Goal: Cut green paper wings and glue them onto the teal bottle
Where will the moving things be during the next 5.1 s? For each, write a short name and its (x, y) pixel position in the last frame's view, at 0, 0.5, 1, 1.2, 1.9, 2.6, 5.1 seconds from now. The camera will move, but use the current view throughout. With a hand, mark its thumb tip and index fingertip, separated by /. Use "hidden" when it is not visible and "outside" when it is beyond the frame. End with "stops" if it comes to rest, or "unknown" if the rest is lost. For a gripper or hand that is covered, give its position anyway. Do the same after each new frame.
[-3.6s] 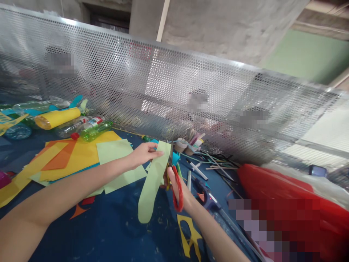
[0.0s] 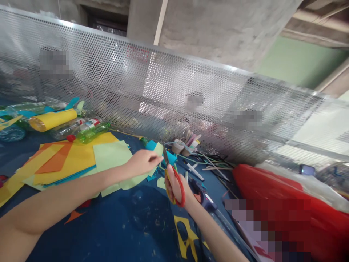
light green paper wing strip: (155, 156) (152, 148) (143, 142) (141, 145) (142, 148) (143, 148) (141, 142)
red and yellow scissors: (171, 175) (172, 176) (164, 180) (166, 179) (169, 177) (169, 177) hidden
left hand: (163, 158)/(157, 167) (165, 156)/(165, 154) (153, 145)/(151, 153) (156, 148)/(155, 154) (159, 152)/(159, 157) (160, 153)/(160, 157) (152, 147)/(152, 149)
right hand: (167, 165)/(168, 184) (172, 166)/(167, 183) (163, 170)/(159, 187) (165, 169)/(158, 184) (169, 168)/(161, 182) (168, 167)/(161, 182) unknown

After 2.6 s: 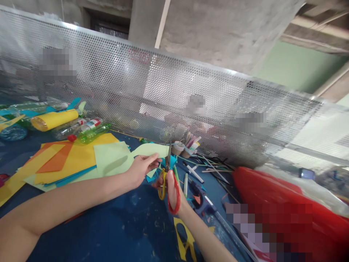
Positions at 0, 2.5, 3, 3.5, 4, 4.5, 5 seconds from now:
light green paper wing strip: (144, 149) (141, 143) (141, 141) (141, 142) (142, 142) (145, 143) (146, 142)
left hand: (160, 154)/(160, 159) (153, 148)/(153, 151) (152, 145)/(153, 148) (152, 145)/(153, 148) (150, 144)/(150, 145) (153, 148)/(152, 144) (155, 150)/(152, 144)

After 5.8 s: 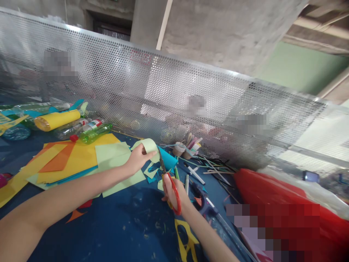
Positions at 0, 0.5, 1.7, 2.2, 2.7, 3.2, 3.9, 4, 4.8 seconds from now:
light green paper wing strip: (148, 145) (146, 147) (155, 158) (150, 194) (149, 176) (153, 173) (153, 190) (153, 192) (157, 192)
red and yellow scissors: (168, 181) (164, 181) (182, 172) (181, 168) (182, 172) (170, 182) stops
left hand: (156, 151)/(154, 145) (153, 150)/(155, 149) (140, 133)/(157, 142) (159, 161)/(159, 188) (165, 163)/(164, 170) (165, 155)/(164, 160) (165, 158)/(164, 162) (166, 158)/(165, 162) (167, 161)/(166, 164)
right hand: (163, 173)/(165, 188) (162, 180)/(169, 188) (171, 172)/(174, 172) (170, 172)/(174, 170) (178, 164)/(169, 167) (168, 169)/(163, 184) (167, 171)/(164, 192) (168, 171)/(164, 192) (167, 171)/(157, 179)

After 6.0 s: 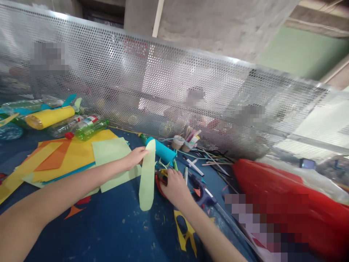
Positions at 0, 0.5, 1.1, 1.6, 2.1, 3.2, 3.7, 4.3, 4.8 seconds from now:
light green paper wing strip: (148, 176) (145, 178) (153, 165) (155, 172) (160, 169) (162, 160) stops
red and yellow scissors: (161, 179) (161, 187) stops
left hand: (152, 152)/(154, 154) (148, 155)/(149, 154) (154, 166)/(153, 170) (154, 173)/(153, 178) (156, 177)/(157, 176) (156, 171)/(153, 170) stops
right hand: (164, 180)/(165, 176) (153, 179)/(146, 177) (156, 170)/(160, 179) (161, 168)/(160, 169) (166, 166)/(166, 168) (157, 171)/(156, 175) (155, 172)/(155, 178) stops

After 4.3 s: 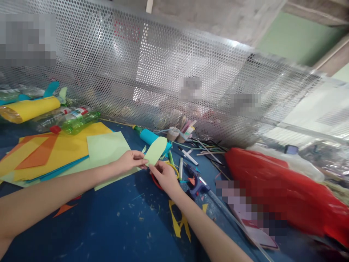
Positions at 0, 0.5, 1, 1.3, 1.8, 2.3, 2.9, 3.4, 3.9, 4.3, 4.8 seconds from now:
light green paper wing strip: (156, 151) (156, 151) (155, 152) (155, 151) (154, 151) (153, 150) (154, 150) (153, 149) (153, 149) (144, 159) (145, 157)
left hand: (151, 162)/(146, 163) (150, 162)/(146, 163) (150, 166)/(150, 162) (150, 166)/(149, 163) (150, 164)/(150, 161) (147, 159)/(150, 160) (150, 165)/(150, 164) (149, 161)/(150, 161) (149, 163)/(150, 160) (142, 153)/(141, 144) (139, 153)/(144, 146)
right hand: (150, 165)/(151, 170) (150, 164)/(150, 171) (150, 164)/(151, 172) (150, 165)/(151, 170) (152, 163)/(151, 169) (155, 161)/(153, 166) (151, 164)/(150, 167) (153, 162)/(152, 166) (154, 162)/(151, 167) (152, 170)/(153, 177) (157, 159)/(156, 164)

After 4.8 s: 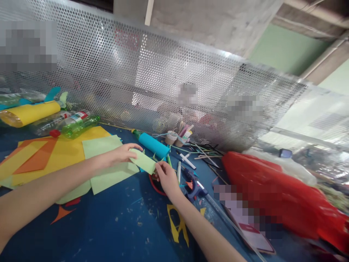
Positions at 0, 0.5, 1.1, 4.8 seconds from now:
light green paper wing strip: (143, 161) (144, 161) (141, 166) (144, 195)
left hand: (138, 157)/(143, 150) (139, 163)/(142, 158) (142, 164)/(139, 165) unknown

